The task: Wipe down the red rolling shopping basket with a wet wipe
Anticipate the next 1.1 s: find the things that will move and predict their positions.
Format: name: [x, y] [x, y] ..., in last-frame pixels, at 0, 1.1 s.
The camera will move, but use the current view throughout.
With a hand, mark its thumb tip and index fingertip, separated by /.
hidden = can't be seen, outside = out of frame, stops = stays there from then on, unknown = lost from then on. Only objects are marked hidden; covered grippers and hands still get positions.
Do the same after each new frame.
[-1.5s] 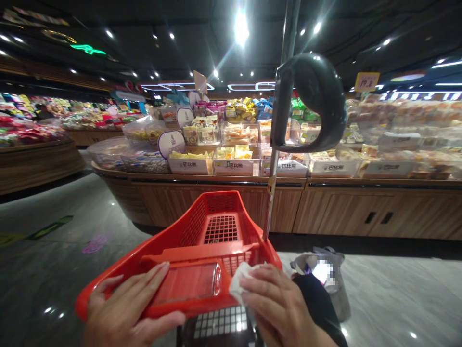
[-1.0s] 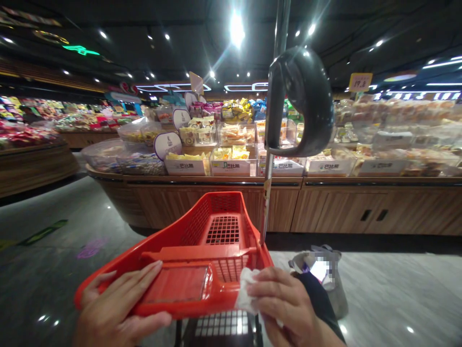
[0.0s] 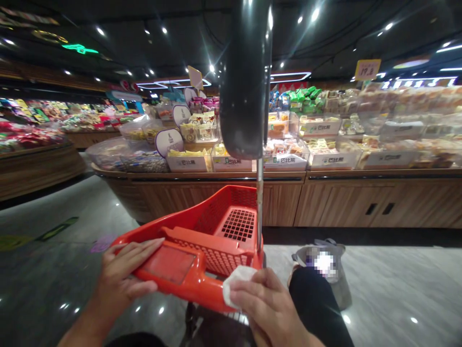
white wet wipe: [236, 285] [187, 301]
left hand: [157, 288]/[159, 244] [177, 286]/[187, 261]
right hand: [249, 310]/[235, 293] [194, 326]/outside

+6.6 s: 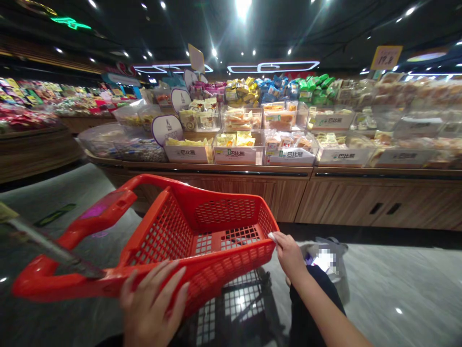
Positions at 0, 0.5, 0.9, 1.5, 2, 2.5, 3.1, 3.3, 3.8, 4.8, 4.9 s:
red rolling shopping basket: [189, 246] [184, 249] [184, 250] [183, 246] [183, 246] [181, 246] [181, 248] [185, 246] [187, 248] [205, 249] [204, 251]
white wet wipe: [272, 236] [259, 258] [260, 268] [271, 259] [261, 266] [260, 268] [256, 295] [261, 276] [262, 287] [268, 301] [278, 274]
right hand: [279, 242]/[269, 234] [265, 268]/[254, 256] [268, 278]/[254, 268] [276, 263]/[270, 264] [267, 276]/[257, 269] [269, 278]/[258, 273] [267, 298]/[254, 292] [271, 284]/[258, 277] [275, 294]/[260, 283] [282, 313]/[267, 299] [288, 289]/[274, 278]

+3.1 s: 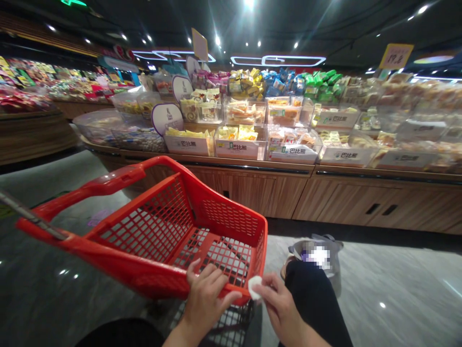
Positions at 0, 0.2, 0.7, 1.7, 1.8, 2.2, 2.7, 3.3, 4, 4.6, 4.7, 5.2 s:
red rolling shopping basket: [180, 239] [184, 237] [186, 239] [204, 241] [204, 243] [201, 248] [201, 246] [209, 248] [217, 246] [221, 241] stops
white wet wipe: [255, 287] [260, 269] [260, 279] [266, 293] [276, 268] [257, 294] [264, 286] [258, 302] [258, 295] [237, 312] [238, 316] [231, 320]
left hand: [241, 288]/[229, 290] [240, 295]/[227, 294] [239, 305]/[224, 306] [227, 334]/[213, 314] [223, 324]/[208, 314] [248, 327]/[242, 302] [235, 321]/[239, 320] [225, 333]/[228, 336] [211, 339]/outside [218, 327]/[205, 327] [215, 324]/[203, 329] [208, 332]/[195, 330]
right hand: [266, 290]/[252, 284] [270, 277]/[257, 270] [273, 286]/[259, 276] [280, 305]/[265, 291] [286, 282]/[272, 272] [270, 302]/[256, 289] [273, 303]/[259, 290] [270, 316]/[255, 303] [269, 308]/[255, 295] [246, 329]/[232, 320] [249, 323]/[235, 315] [240, 323]/[229, 316]

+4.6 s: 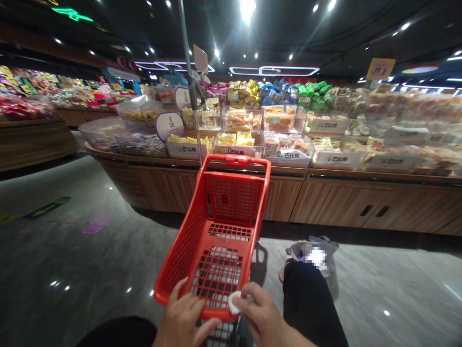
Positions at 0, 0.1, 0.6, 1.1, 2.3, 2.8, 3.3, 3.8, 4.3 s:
red rolling shopping basket: [220, 239] [220, 239] [217, 240] [217, 240] [219, 247] [212, 251] [209, 254] [221, 243] [216, 238]
white wet wipe: [235, 302] [235, 305] [229, 310] [235, 293] [258, 301] [239, 287] [243, 251] [239, 253] [254, 225]
left hand: [217, 317]/[205, 317] [215, 315]/[203, 319] [208, 322]/[196, 320] [209, 319]/[195, 322] [227, 334]/[224, 337] unknown
right hand: [243, 316]/[230, 309] [246, 311]/[233, 304] [237, 313]/[227, 306] [243, 300]/[230, 289] [269, 305]/[255, 293] [249, 295]/[235, 286] [250, 254]/[243, 254] [244, 259]/[235, 256] [255, 233]/[249, 227]

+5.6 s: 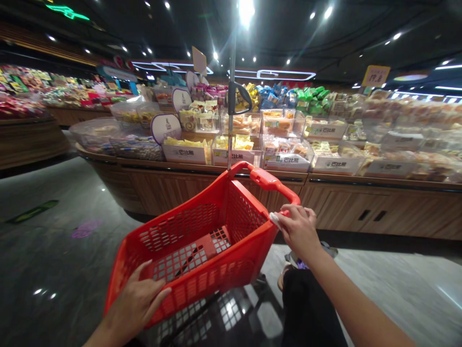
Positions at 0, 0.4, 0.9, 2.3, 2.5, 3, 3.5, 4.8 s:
red rolling shopping basket: [205, 246] [205, 240] [210, 237] [224, 226] [227, 226] [232, 224] [229, 230] [219, 244]
white wet wipe: [274, 219] [264, 227] [285, 215] [276, 261] [271, 253] [268, 241] [257, 247] [281, 229]
left hand: [168, 292]/[161, 300] [216, 256]/[212, 243] [235, 240]/[236, 241] [272, 278]/[265, 257] [283, 285]/[269, 270] [262, 280]/[250, 283] [244, 300]/[233, 297] unknown
right hand: [278, 222]/[274, 216] [269, 229]/[258, 227] [293, 220]/[279, 215] [290, 266]/[274, 259] [283, 255]/[268, 247] [278, 259]/[263, 247] [273, 245]/[259, 237] [288, 229]/[279, 231]

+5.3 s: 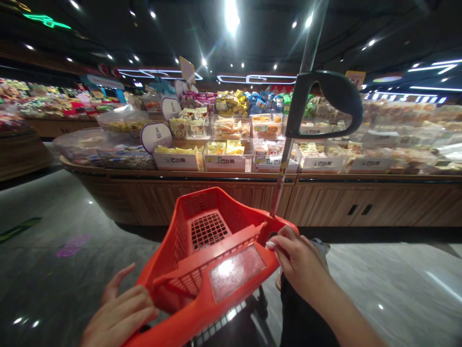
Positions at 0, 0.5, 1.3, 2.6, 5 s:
red rolling shopping basket: [213, 253] [210, 251] [210, 257] [203, 268] [198, 254]
white wet wipe: [271, 246] [254, 260] [279, 265] [269, 274] [160, 208]
left hand: outside/[159, 315] [208, 312]/[203, 269] [224, 304]/[211, 266] [173, 340]/[176, 283] [130, 297]/[125, 313]
right hand: [277, 247]/[270, 250] [260, 270]/[249, 265] [284, 270]/[272, 270] [273, 277]/[262, 277] [154, 209]/[155, 207]

